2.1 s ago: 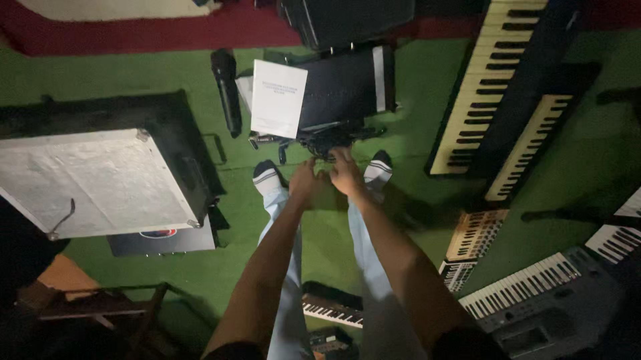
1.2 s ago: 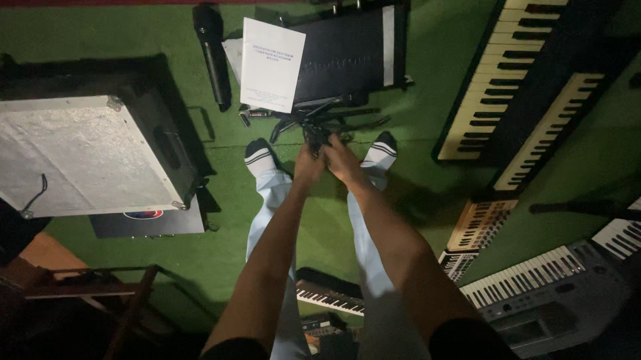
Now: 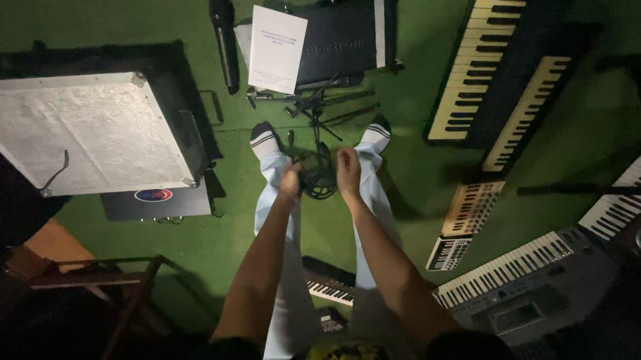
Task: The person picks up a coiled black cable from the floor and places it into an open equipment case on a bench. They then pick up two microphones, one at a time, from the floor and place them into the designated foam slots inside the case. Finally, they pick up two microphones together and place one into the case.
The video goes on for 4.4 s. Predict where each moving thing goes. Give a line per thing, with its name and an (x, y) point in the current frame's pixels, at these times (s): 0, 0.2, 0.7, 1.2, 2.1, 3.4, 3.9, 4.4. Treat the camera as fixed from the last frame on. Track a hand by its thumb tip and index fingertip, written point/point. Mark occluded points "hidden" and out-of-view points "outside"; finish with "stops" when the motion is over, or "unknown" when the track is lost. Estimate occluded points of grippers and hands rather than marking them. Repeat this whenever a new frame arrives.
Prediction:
coiled black cable: (317, 175) (310, 179) (301, 221) (288, 340) outside outside outside outside
left hand: (299, 163)/(306, 164) (291, 167)/(302, 172) (283, 202)/(300, 202) (248, 333)/(299, 336) unknown
right hand: (338, 152)/(339, 149) (332, 156)/(327, 159) (308, 194)/(295, 198) (294, 301)/(283, 306) unknown

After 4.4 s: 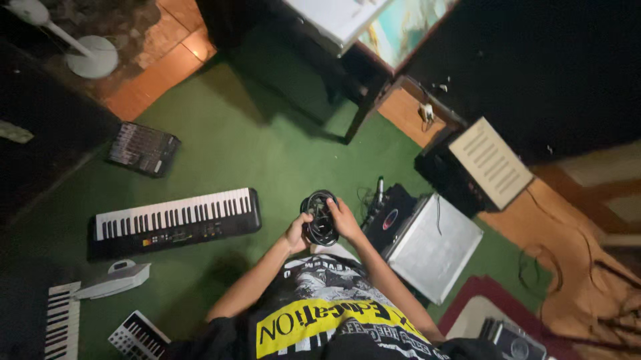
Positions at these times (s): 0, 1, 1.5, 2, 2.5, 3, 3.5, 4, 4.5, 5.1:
coiled black cable: (322, 218) (251, 106) (222, 97) (219, 65) outside outside outside outside outside outside
left hand: (312, 216)/(323, 217) (237, 107)/(251, 103) (209, 97)/(225, 93) (206, 63)/(223, 65) outside outside outside outside outside outside
right hand: (330, 199)/(327, 199) (247, 91)/(255, 76) (217, 95)/(217, 86) (208, 51)/(213, 46) outside outside outside outside outside outside

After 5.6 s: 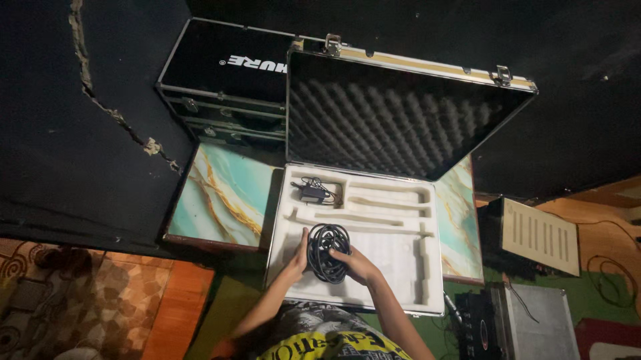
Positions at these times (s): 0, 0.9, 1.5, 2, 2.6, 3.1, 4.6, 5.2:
coiled black cable: (327, 252) (329, 210) (317, 189) (316, 181) (315, 179) (316, 176) (320, 181) (316, 175)
left hand: (304, 230)/(321, 239) (306, 197)/(312, 196) (303, 186)/(307, 174) (314, 177)/(312, 165) (316, 172)/(311, 163) (314, 176)/(309, 166) (319, 173)/(312, 166) (316, 188)/(313, 164)
right hand: (332, 252)/(326, 247) (328, 213)/(330, 198) (316, 212)/(312, 185) (312, 197)/(323, 167) (313, 193)/(325, 167) (314, 193)/(327, 162) (313, 199)/(322, 168) (313, 193)/(320, 166)

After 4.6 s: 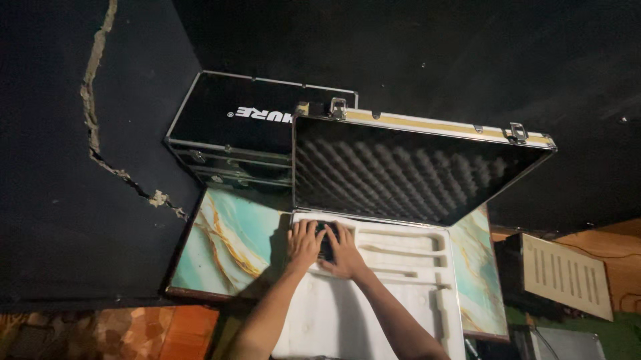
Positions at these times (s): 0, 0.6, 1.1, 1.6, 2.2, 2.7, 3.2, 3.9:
coiled black cable: (324, 241) (322, 232) (322, 237) (322, 237) (319, 238) (318, 246) (316, 250) (293, 211)
left hand: (324, 232)/(316, 223) (322, 245)/(318, 219) (325, 241)/(318, 225) (318, 233)/(317, 225) (316, 230)/(313, 229) (313, 248)/(314, 238) (311, 256)/(313, 242) (313, 271)/(314, 257)
right hand: (318, 259)/(327, 226) (320, 251)/(326, 221) (321, 252)/(328, 224) (321, 248)/(328, 224) (319, 238)/(321, 226) (316, 255)/(321, 237) (316, 264)/(323, 243) (318, 273)/(329, 251)

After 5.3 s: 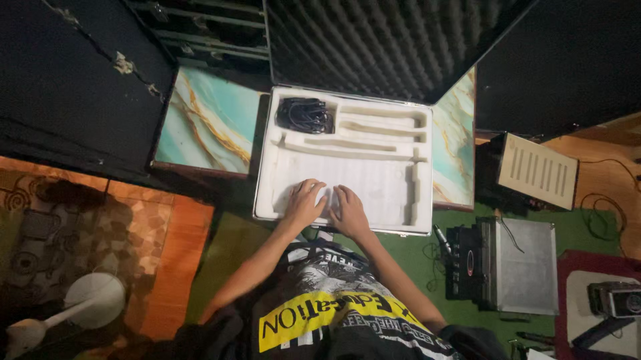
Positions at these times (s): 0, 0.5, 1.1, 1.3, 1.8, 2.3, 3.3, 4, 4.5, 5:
left hand: (325, 199)/(324, 186) (330, 206)/(330, 192) (347, 212)/(351, 201) (367, 215)/(373, 205) (438, 273)/(449, 269) (465, 359)/outside outside outside outside outside
right hand: (331, 211)/(337, 187) (329, 213)/(336, 188) (347, 217)/(359, 195) (370, 219)/(387, 201) (435, 274)/(461, 269) (456, 357)/outside outside outside outside outside

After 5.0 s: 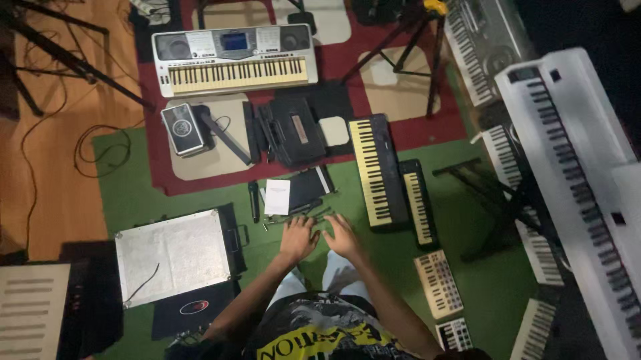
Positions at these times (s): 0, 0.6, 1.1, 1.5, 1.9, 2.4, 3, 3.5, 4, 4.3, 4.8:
bunch of thin black antenna rods: (314, 213) (314, 213) (314, 213) (314, 213) (314, 213) (314, 213) (318, 200) (318, 203) (321, 209) (319, 208) (305, 168)
left hand: (318, 234)/(313, 222) (326, 191)/(319, 187) (317, 195)/(314, 193) (316, 204)/(314, 201) (318, 212)/(315, 209) (320, 208)/(310, 200) (322, 209)/(316, 201) (317, 208)/(312, 203) (322, 216)/(317, 220) (325, 226)/(324, 230) (314, 185)/(314, 186)
right hand: (324, 232)/(325, 217) (328, 189)/(327, 178) (318, 192)/(316, 189) (317, 202)/(313, 199) (319, 211)/(318, 207) (323, 208)/(325, 209) (319, 200)/(322, 210) (322, 205)/(324, 208) (320, 208)/(320, 212) (310, 210)/(313, 215) (293, 172)/(293, 175)

